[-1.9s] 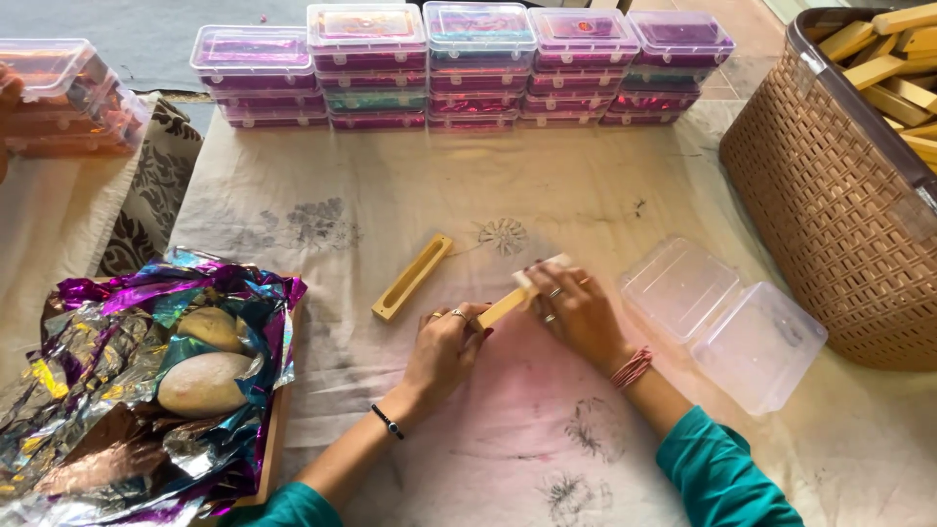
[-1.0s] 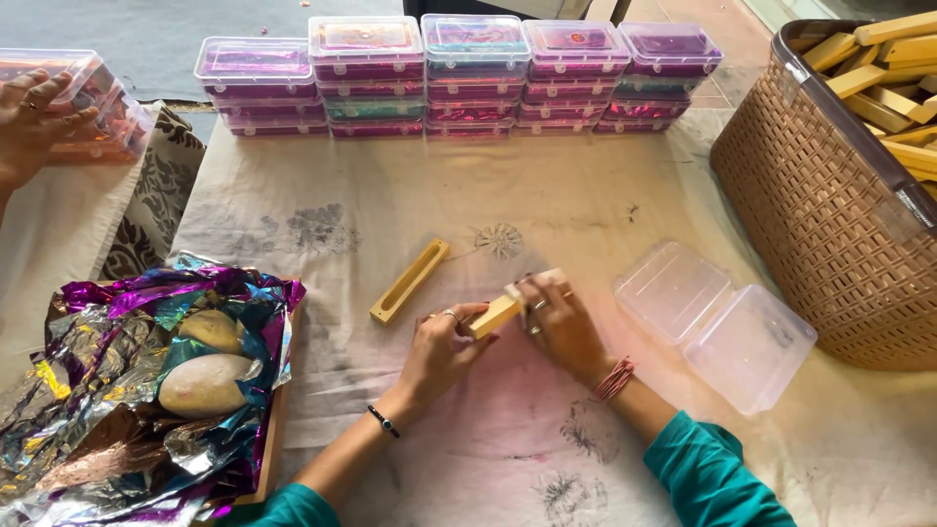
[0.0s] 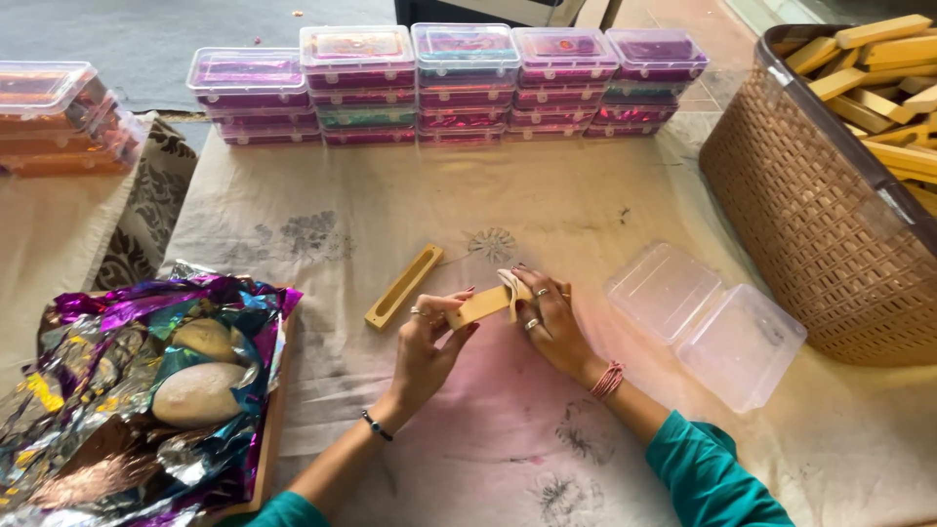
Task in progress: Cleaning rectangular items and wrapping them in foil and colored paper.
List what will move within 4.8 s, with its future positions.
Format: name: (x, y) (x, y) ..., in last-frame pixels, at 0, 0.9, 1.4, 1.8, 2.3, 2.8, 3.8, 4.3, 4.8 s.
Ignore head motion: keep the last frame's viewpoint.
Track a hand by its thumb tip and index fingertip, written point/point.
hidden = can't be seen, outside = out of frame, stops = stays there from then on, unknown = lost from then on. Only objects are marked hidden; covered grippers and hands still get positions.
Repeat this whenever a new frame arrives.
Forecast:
slotted wooden holder: (488, 303) (460, 328) (504, 335) (508, 337) (485, 311) (493, 315) (448, 302) stops
small stained white cloth: (514, 288) (512, 313) (521, 294) (531, 305) (496, 326) (506, 324) (569, 262) stops
left hand: (473, 325)/(459, 306) (488, 340)/(488, 321) (507, 359)/(497, 317) (495, 369)/(504, 325) (483, 349)/(477, 296) (487, 350)/(486, 305) (378, 398)/(350, 300) (189, 358)/(154, 294) (184, 365)/(149, 309)
right hand: (522, 304)/(516, 270) (515, 309)/(503, 305) (538, 293)/(525, 296) (552, 283)/(536, 303) (513, 334)/(503, 323) (520, 338)/(511, 318) (531, 301)/(530, 271) (355, 360)/(356, 345) (211, 364)/(234, 309)

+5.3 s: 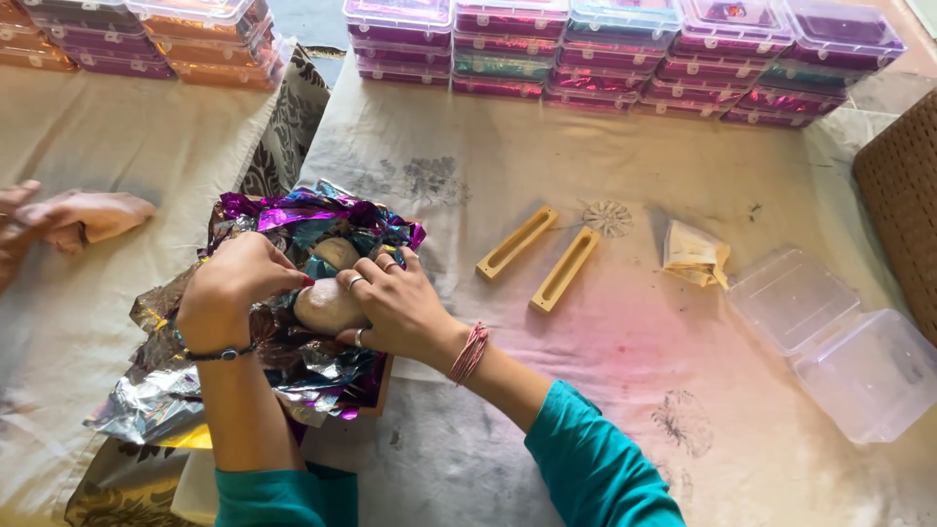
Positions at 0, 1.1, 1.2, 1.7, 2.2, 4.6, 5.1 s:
blue and silver foil sheet: (305, 275) (309, 268) (309, 266) (296, 242) (211, 228) (552, 300) (562, 306)
large pale oval stone: (332, 306) (335, 313) (336, 314) (339, 314) (343, 300) (360, 300) (360, 300)
left hand: (303, 286)/(288, 279) (299, 247)/(296, 244) (296, 244)/(294, 240) (250, 175)/(247, 179) (131, 180)/(137, 168) unknown
right hand: (343, 339)/(341, 277) (358, 341)/(317, 285) (361, 342)/(317, 292) (354, 350)/(322, 293) (347, 331)/(338, 275) (594, 271)/(595, 264) (600, 271)/(594, 258)

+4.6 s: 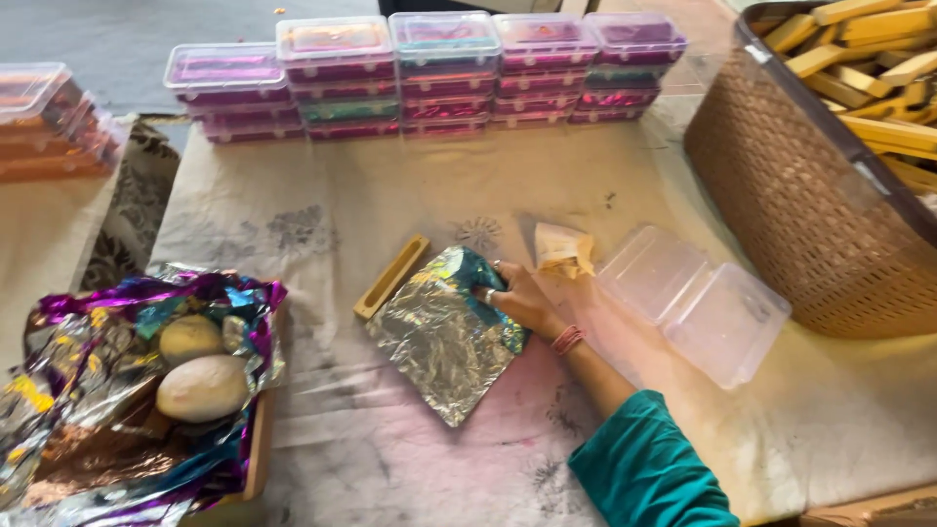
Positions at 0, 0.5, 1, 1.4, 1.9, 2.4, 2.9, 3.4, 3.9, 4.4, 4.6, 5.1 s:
slotted wooden holder: (451, 294) (451, 294) (451, 294) (451, 294) (451, 294) (458, 264) (389, 277) (420, 240) (460, 311) (460, 333) (466, 317) (488, 282)
slotted wooden holder: (391, 275) (391, 275) (391, 275) (391, 275) (391, 275) (391, 275) (391, 292) (419, 250) (455, 307) (459, 321) (466, 325) (484, 289)
blue and silver foil sheet: (447, 331) (455, 335) (455, 335) (476, 356) (489, 364) (496, 369) (486, 365) (487, 361) (430, 286) (441, 294) stops
right hand: (477, 295)/(478, 288) (481, 294)/(475, 283) (483, 294)/(479, 284) (487, 300)/(491, 303) (503, 272)/(493, 257) (489, 255)/(475, 234) (417, 283)/(393, 254) (442, 266)/(441, 234) (484, 333)/(476, 302) (485, 341)/(480, 311) (486, 335)/(489, 305) (499, 306)/(509, 283)

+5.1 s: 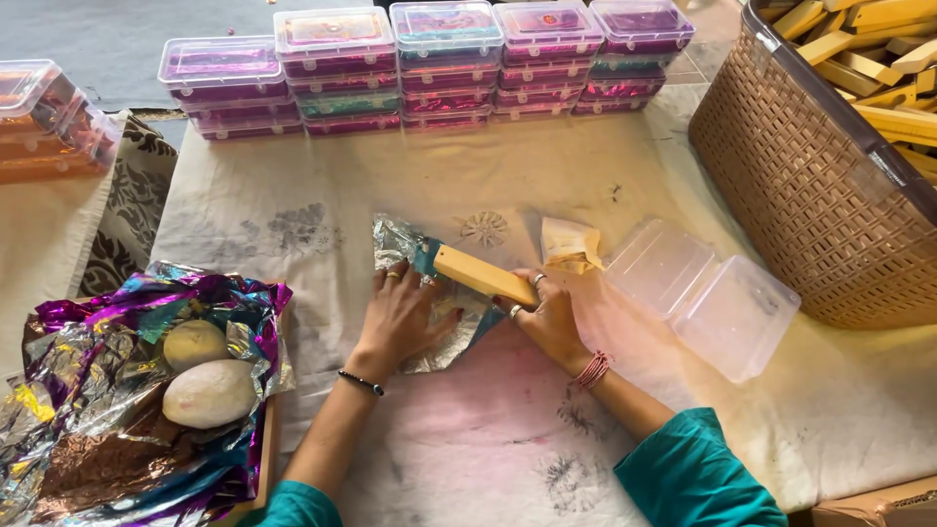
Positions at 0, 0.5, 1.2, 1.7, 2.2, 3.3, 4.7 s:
slotted wooden holder: (486, 277) (495, 269) (516, 245) (518, 247) (501, 253) (443, 291) (441, 294)
slotted wooden holder: (482, 284) (490, 276) (508, 252) (509, 254) (495, 262) (445, 305) (443, 306)
left hand: (459, 314)/(442, 277) (457, 315)/(452, 285) (464, 324)/(476, 267) (470, 322)/(474, 268) (477, 319)/(451, 245) (394, 226)/(430, 229) (385, 225)/(422, 230)
right hand: (498, 301)/(508, 278) (506, 293)/(511, 274) (529, 276)/(528, 263) (530, 276)/(526, 263) (520, 282)/(518, 264) (474, 305)/(470, 277) (475, 307)/(472, 274)

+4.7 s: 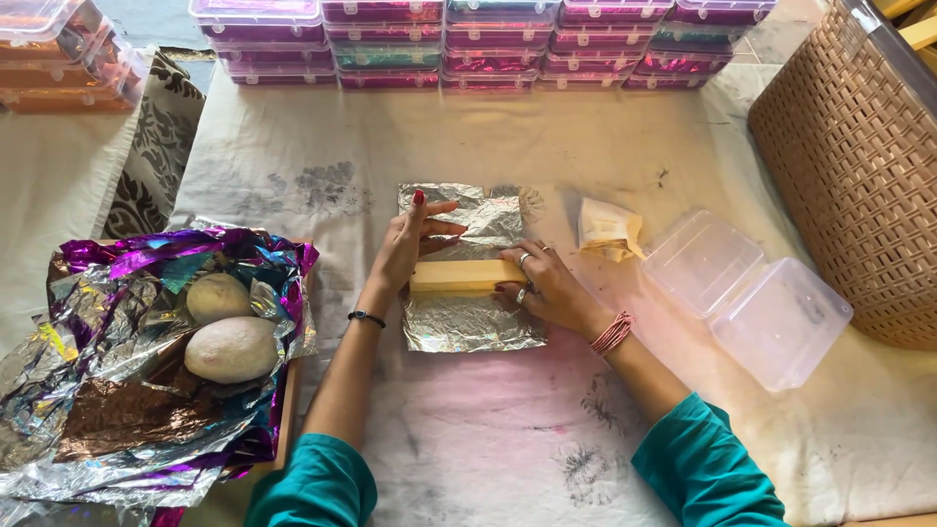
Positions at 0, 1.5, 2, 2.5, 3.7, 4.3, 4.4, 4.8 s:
blue and silver foil sheet: (468, 268) (464, 266) (461, 251) (465, 245) (469, 255) stops
left hand: (417, 196)/(453, 204) (435, 344)/(448, 328) (449, 272)/(440, 265) (450, 258)/(435, 250) (403, 253)/(399, 219) (488, 306)/(480, 271) stops
right hand: (503, 289)/(502, 255) (495, 289)/(496, 257) (500, 286)/(496, 259) (510, 262)/(517, 267) (523, 264)/(516, 265) (530, 255)/(524, 255) (529, 258)/(525, 254) (523, 269)/(531, 245)

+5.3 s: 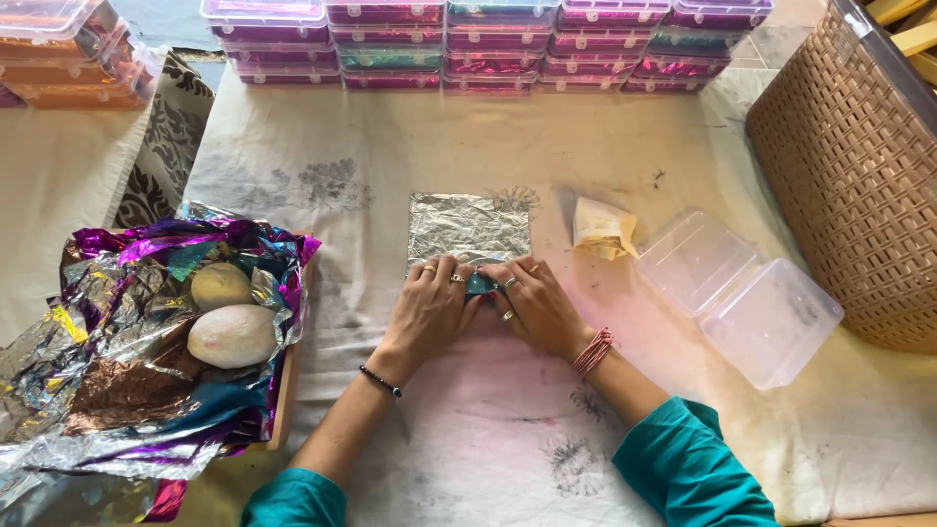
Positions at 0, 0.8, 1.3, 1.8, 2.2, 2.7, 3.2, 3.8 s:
blue and silver foil sheet: (470, 250) (472, 252) (467, 259) (469, 265) stops
right hand: (495, 295)/(484, 267) (494, 293)/(486, 271) (496, 290)/(490, 270) (496, 286)/(494, 272) (497, 277)/(496, 271) (498, 276)/(497, 272) (497, 307)/(497, 272) (490, 259)/(510, 225)

